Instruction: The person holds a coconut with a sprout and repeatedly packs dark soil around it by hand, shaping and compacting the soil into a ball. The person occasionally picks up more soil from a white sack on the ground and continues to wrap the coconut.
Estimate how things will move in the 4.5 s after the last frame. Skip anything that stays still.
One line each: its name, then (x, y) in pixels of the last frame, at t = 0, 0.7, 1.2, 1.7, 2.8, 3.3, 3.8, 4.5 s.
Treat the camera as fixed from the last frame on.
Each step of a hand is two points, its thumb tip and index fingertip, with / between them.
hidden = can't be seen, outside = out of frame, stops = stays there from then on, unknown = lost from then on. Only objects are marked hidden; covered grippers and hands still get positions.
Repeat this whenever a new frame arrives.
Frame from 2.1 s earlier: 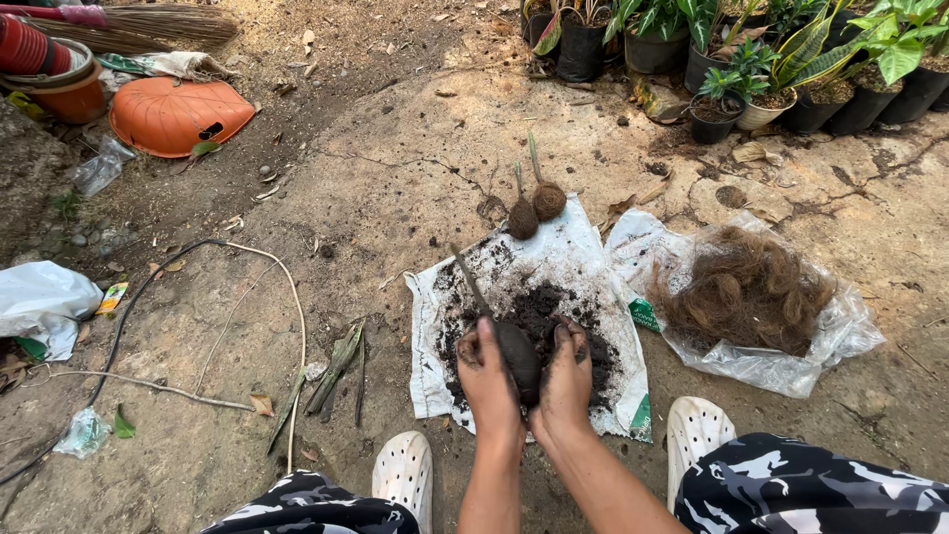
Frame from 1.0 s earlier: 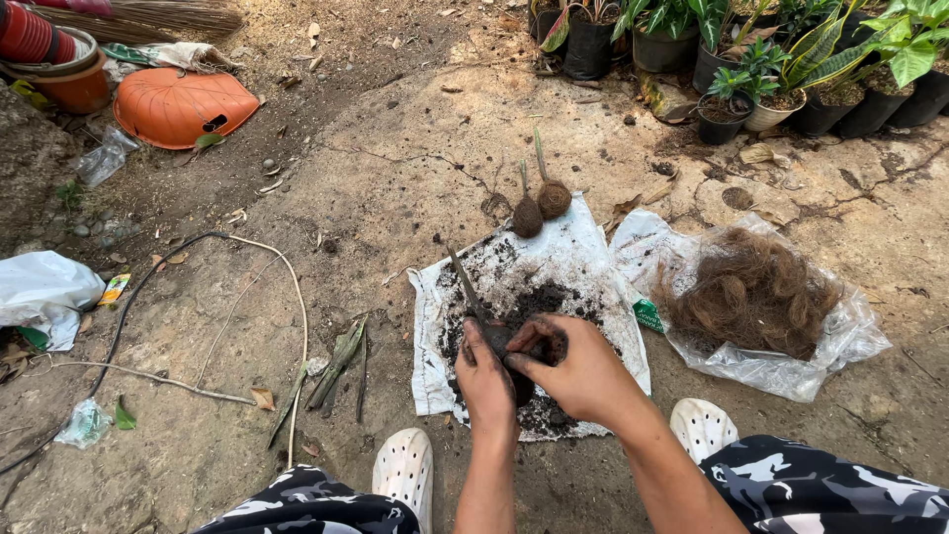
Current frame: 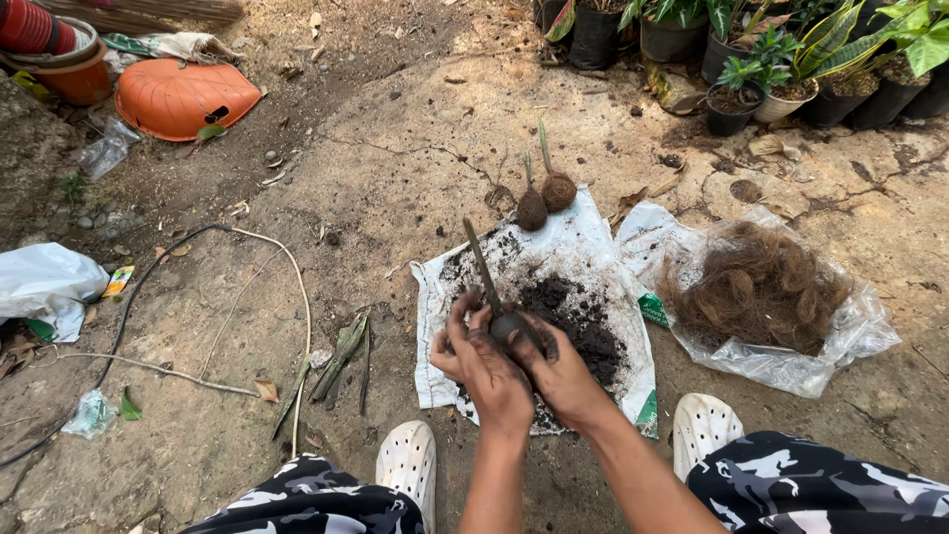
soil-covered coconut with a sprout: (513, 338) (525, 345) (522, 347) (521, 352) (529, 352) (511, 370) (516, 362) (523, 361)
left hand: (500, 327)/(493, 305) (466, 312)/(519, 297) (460, 315)/(518, 299) (461, 313)/(522, 298) (475, 321)/(529, 303) (415, 332)/(497, 313) (422, 320)/(511, 310) (446, 326)/(517, 310)
right hand: (514, 339)/(488, 320) (526, 371)/(511, 313) (527, 373)/(509, 317) (546, 340)/(515, 316) (550, 309)/(510, 318) (509, 391)/(484, 337) (517, 406)/(494, 327) (521, 349)/(512, 327)

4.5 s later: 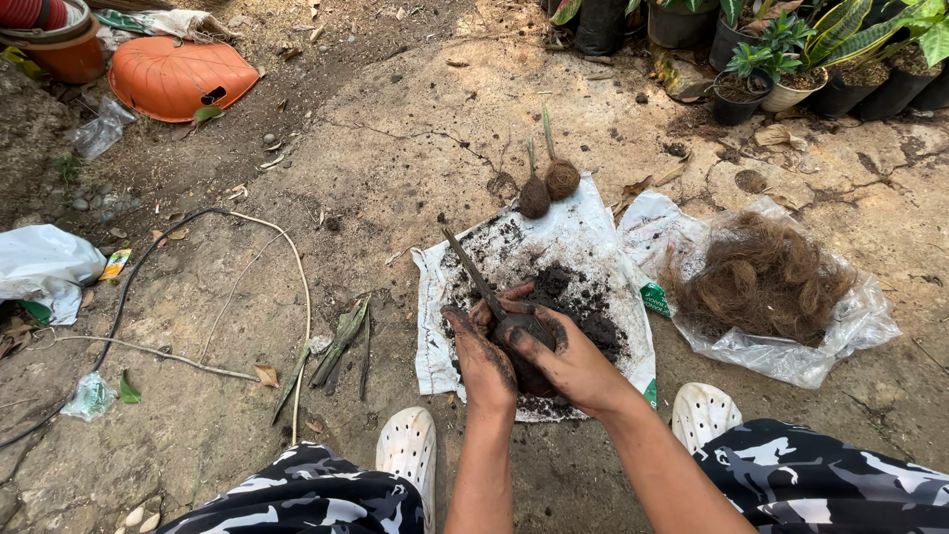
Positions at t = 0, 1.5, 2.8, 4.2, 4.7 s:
soil-covered coconut with a sprout: (523, 349) (514, 352) (536, 334) (540, 340) (512, 339)
left hand: (447, 313)/(518, 298) (437, 322)/(502, 285) (517, 308)/(538, 296) (525, 317)/(543, 294) (449, 303)/(500, 275)
right hand: (521, 337)/(512, 316) (533, 309)/(503, 312) (544, 309)/(528, 306) (561, 310)/(542, 306) (541, 299)/(507, 304)

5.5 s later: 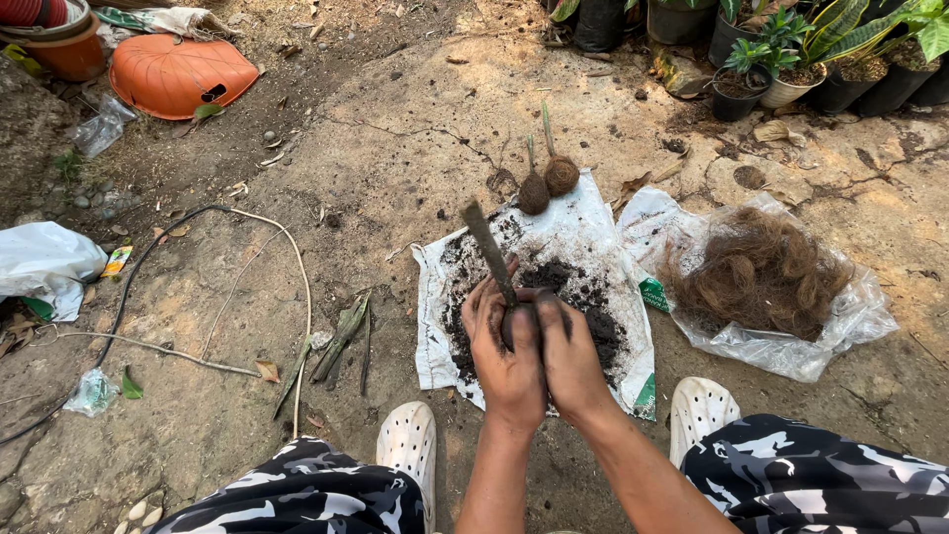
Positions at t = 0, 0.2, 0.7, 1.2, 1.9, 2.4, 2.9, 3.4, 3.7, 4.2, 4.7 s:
soil-covered coconut with a sprout: (523, 335) (529, 335) (523, 340) (518, 333) (511, 333) (526, 331) (532, 335) (481, 346) (492, 355) (498, 370) (496, 384)
left hand: (522, 314)/(538, 297) (510, 306)/(531, 286) (461, 304)/(501, 270) (462, 307)/(515, 280) (432, 318)/(503, 279) (501, 300)/(516, 284) (498, 296)/(506, 284) (429, 308)/(459, 307) (443, 313)/(472, 313) (450, 327)/(485, 327) (442, 346)/(480, 336)
right hand: (545, 299)/(511, 303) (538, 297)/(506, 306) (563, 295)/(507, 313) (539, 301)/(506, 308) (516, 322)/(500, 310) (530, 298)/(505, 299) (554, 294)/(517, 296) (595, 262)/(567, 268) (618, 276)/(605, 280) (577, 381)/(571, 369) (557, 402)/(545, 362)

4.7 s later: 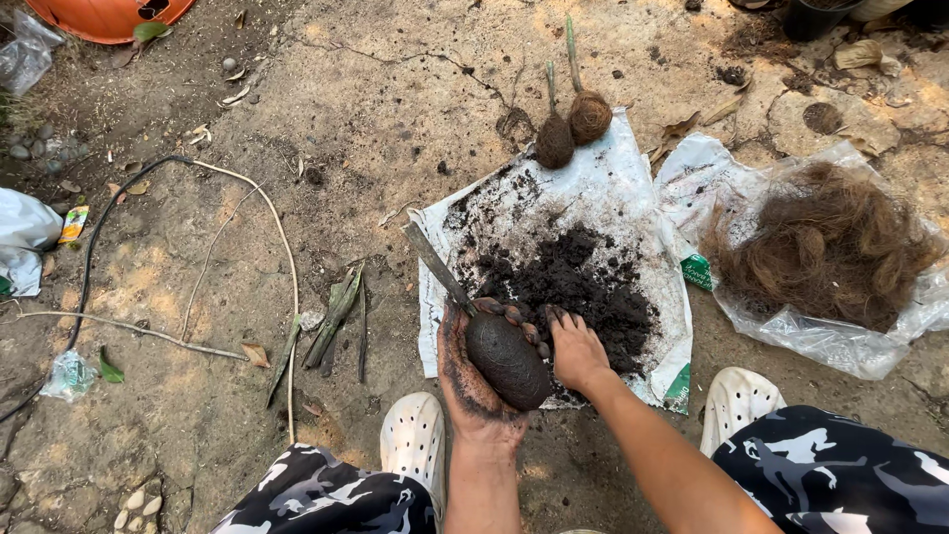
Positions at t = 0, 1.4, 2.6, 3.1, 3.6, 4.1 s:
left hand: (447, 317)/(489, 307) (451, 320)/(486, 314) (454, 320)/(490, 316) (456, 316)/(497, 314) (461, 308)/(497, 308) (455, 296)/(496, 300)
right hand: (567, 355)/(555, 312) (577, 358)/(578, 335) (570, 393)/(552, 363) (556, 358)/(560, 346) (603, 323)/(590, 332) (595, 289)/(587, 307)

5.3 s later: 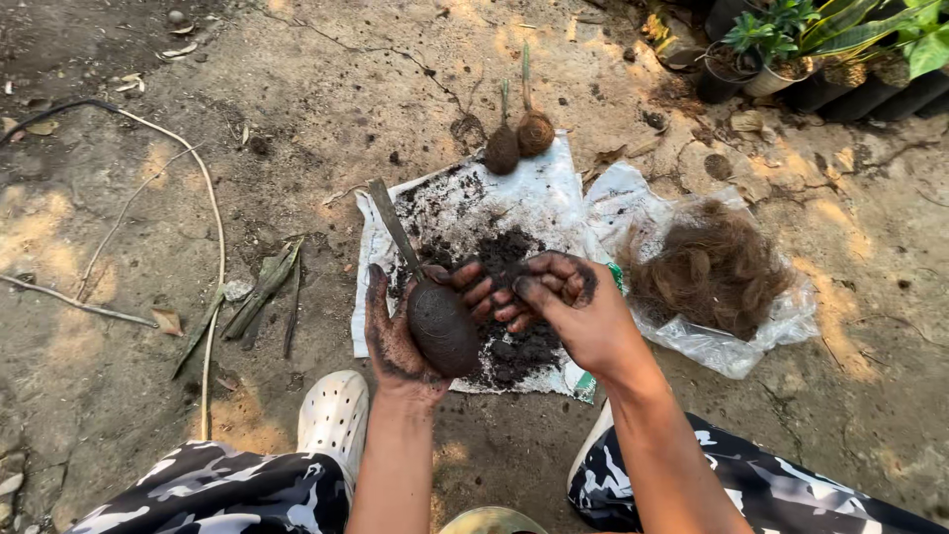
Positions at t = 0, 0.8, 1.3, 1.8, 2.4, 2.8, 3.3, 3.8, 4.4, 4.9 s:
soil-covered coconut with a sprout: (442, 328) (427, 330) (412, 320) (382, 318) (471, 322) (469, 298) (454, 287) (478, 304) (470, 296) (481, 299)
left hand: (366, 290)/(441, 276) (326, 277)/(411, 276) (327, 282)/(395, 272) (293, 289)/(348, 275) (386, 297)/(448, 250) (418, 272)/(466, 263) (357, 277)/(426, 239) (414, 271)/(473, 252) (412, 268)/(467, 256) (453, 264)/(493, 251)
right hand: (525, 284)/(517, 277) (477, 315)/(475, 300) (447, 370)/(451, 335) (459, 357)/(435, 294) (531, 281)/(466, 276) (508, 278)/(461, 270) (437, 319)/(432, 270) (486, 300)/(463, 269) (483, 293)/(470, 268) (499, 288)/(480, 265)

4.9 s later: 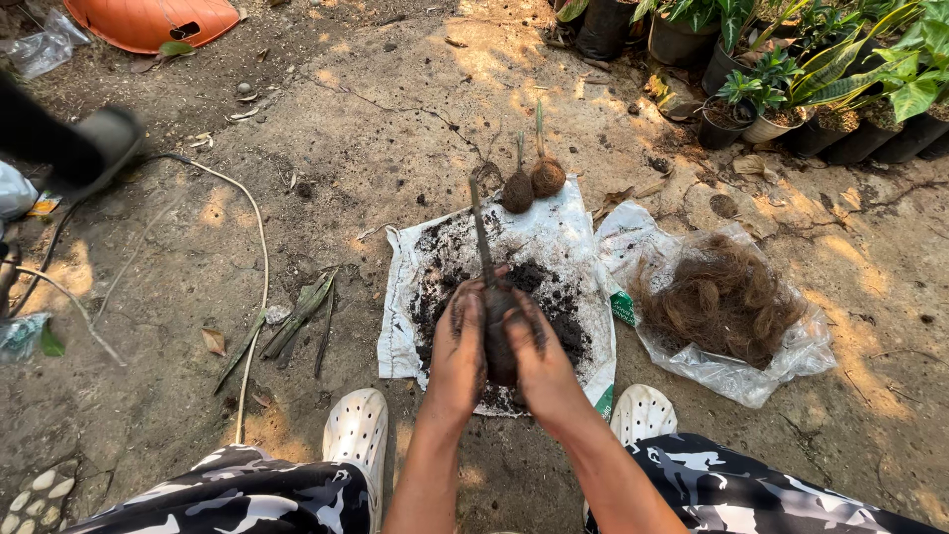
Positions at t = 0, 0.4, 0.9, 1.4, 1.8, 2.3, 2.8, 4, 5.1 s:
soil-covered coconut with a sprout: (498, 329) (516, 328) (517, 340) (503, 351) (511, 343) (508, 348) (510, 344) (516, 336) (508, 345)
left hand: (472, 292)/(509, 283) (528, 317)/(514, 297) (476, 323)/(510, 304) (429, 313)/(487, 306) (489, 317)/(494, 311) (467, 300)/(490, 298) (474, 302)/(489, 289) (470, 307)/(506, 282) (470, 302)/(490, 286)
right hand: (515, 318)/(498, 300) (565, 309)/(521, 298) (570, 312)/(528, 313) (571, 301)/(506, 309) (546, 308)/(515, 315) (537, 308)/(494, 308) (541, 307)/(509, 308) (561, 306)/(527, 289) (535, 305)/(495, 302)

